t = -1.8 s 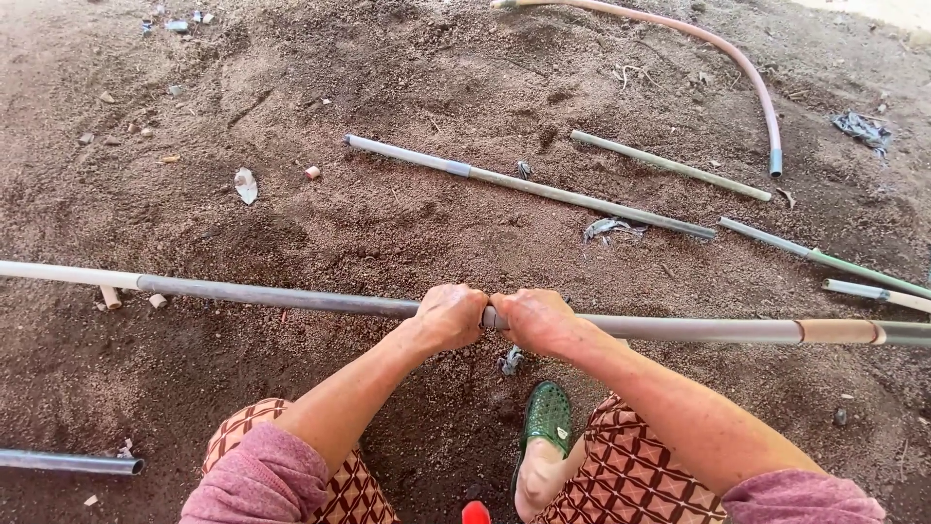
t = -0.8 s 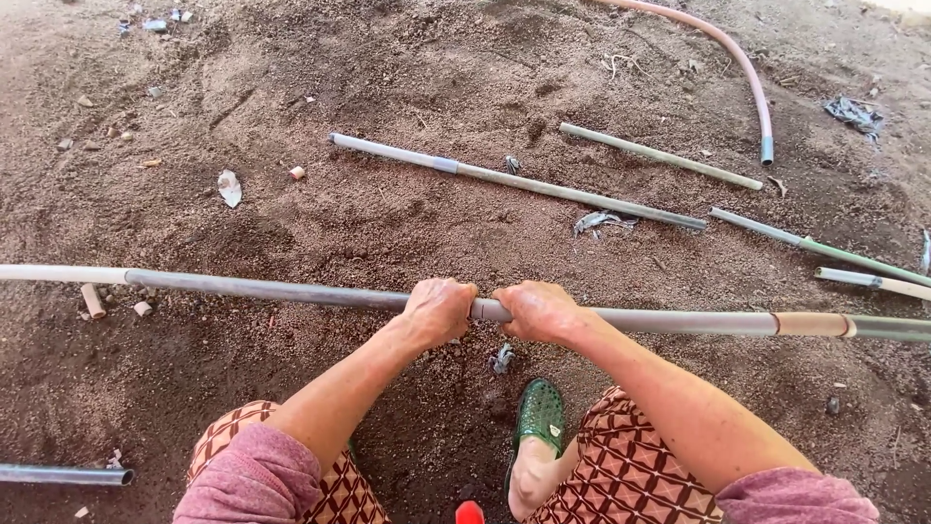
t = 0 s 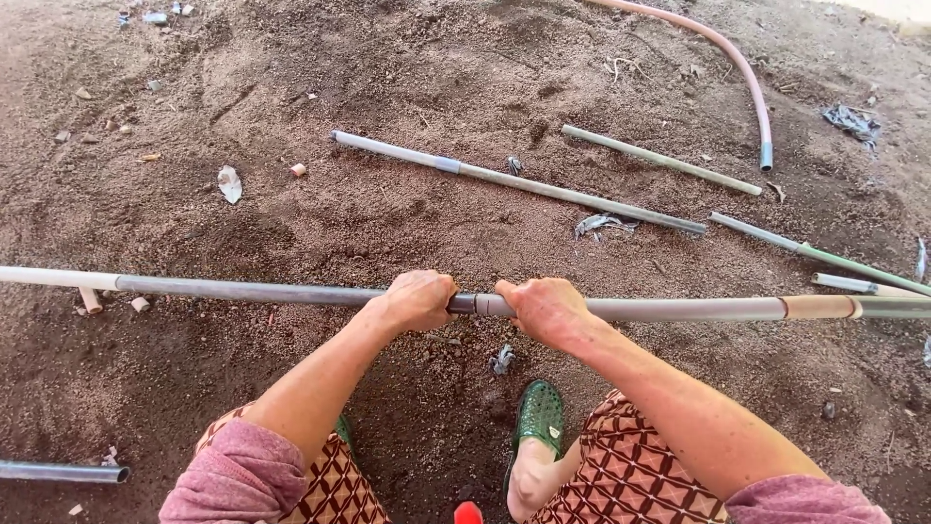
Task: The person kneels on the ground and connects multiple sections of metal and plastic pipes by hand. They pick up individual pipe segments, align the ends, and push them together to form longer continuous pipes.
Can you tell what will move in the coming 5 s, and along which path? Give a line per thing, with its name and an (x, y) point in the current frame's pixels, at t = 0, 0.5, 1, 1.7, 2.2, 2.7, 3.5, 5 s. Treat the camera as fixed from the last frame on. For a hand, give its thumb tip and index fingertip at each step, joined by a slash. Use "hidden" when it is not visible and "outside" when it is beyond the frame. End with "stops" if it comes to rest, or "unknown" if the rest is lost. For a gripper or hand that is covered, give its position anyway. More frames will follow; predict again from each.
white plastic pipe with dark band: (52, 277) (48, 288) (49, 278) (61, 288) (84, 304) (60, 283) (148, 258) (56, 249)
long jointed dark and light grey pipe: (596, 309) (595, 312) (602, 307) (571, 306) (580, 328) (565, 310) (611, 298) (453, 286)
left hand: (447, 316)/(442, 310) (463, 321)/(460, 314) (427, 307)/(419, 301) (442, 315)/(435, 307) (482, 334)/(475, 329) (462, 311)/(457, 299) (357, 257)/(358, 248) (252, 280)/(256, 274)
right hand: (517, 323)/(514, 300) (479, 326)/(488, 298) (500, 314)/(502, 298) (565, 330)/(565, 310) (618, 332)/(623, 317) (577, 324)/(582, 303) (636, 329)/(637, 308) (491, 314)/(494, 311)

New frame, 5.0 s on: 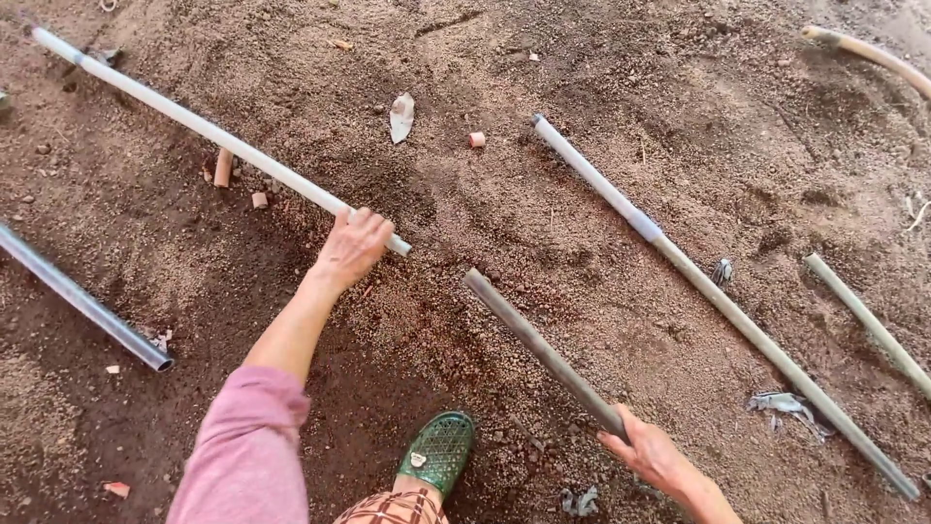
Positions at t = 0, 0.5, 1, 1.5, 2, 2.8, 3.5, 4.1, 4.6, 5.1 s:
white plastic pipe with dark band: (215, 134) (352, 255) (349, 326) (344, 337) (354, 327) (341, 231) (371, 226) (371, 224) (364, 226) (312, 197)
long jointed dark and light grey pipe: (582, 390) (744, 507) (744, 507) (744, 507) (744, 507) (744, 507) (744, 507) (744, 507) (744, 507) (589, 370)
left hand: (377, 239)/(385, 235) (534, 347)/(530, 330) (566, 449)/(559, 428) (539, 444)/(533, 430) (537, 422)/(528, 409) (527, 359)/(530, 361) (525, 343)/(533, 352) (519, 340)/(528, 348) (507, 357)/(513, 354) (463, 324)/(467, 325)
right hand: (600, 438)/(603, 432) (625, 388)/(626, 391) (561, 452)/(560, 438) (580, 435)/(575, 425) (571, 441)/(563, 406) (562, 396)/(556, 359) (561, 385)/(565, 345) (544, 396)/(543, 358) (565, 378)/(559, 341) (590, 403)/(604, 374)

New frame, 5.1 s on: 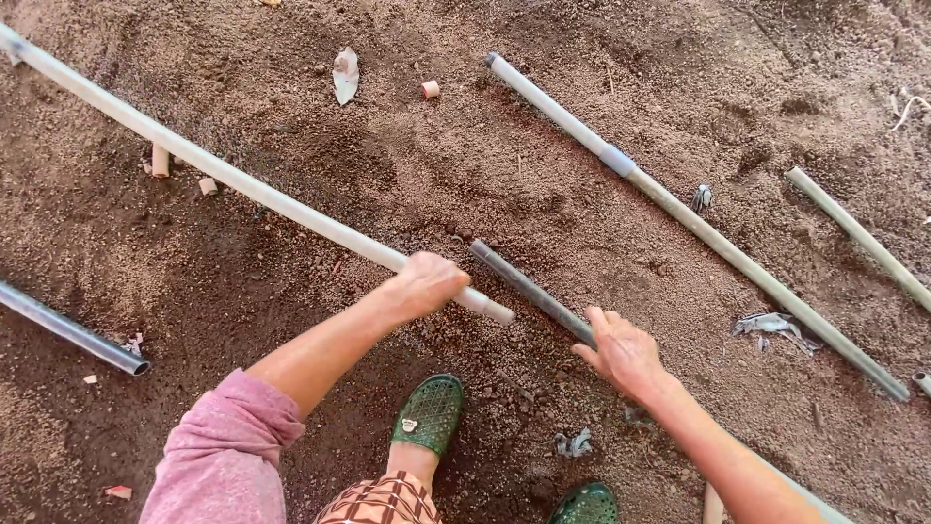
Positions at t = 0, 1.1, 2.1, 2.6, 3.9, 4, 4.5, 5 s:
white plastic pipe with dark band: (240, 180) (206, 146) (220, 148) (219, 152) (264, 153) (270, 157) (262, 158) (290, 150)
long jointed dark and light grey pipe: (567, 320) (572, 351) (572, 357) (572, 357) (576, 369) (579, 372) (585, 373) (581, 364)
left hand: (438, 292)/(443, 292) (397, 252)/(398, 246) (400, 252)/(400, 249) (401, 254)/(401, 251) (425, 270)/(426, 267) (433, 279)/(436, 274) (444, 288)/(447, 282) (468, 293)/(465, 288)
right hand: (575, 352)/(586, 322) (592, 371)/(598, 358) (593, 376)/(596, 362) (594, 379)/(597, 363) (582, 394)/(584, 383) (584, 401)/(593, 395) (594, 394)/(598, 382) (583, 387)/(593, 372)

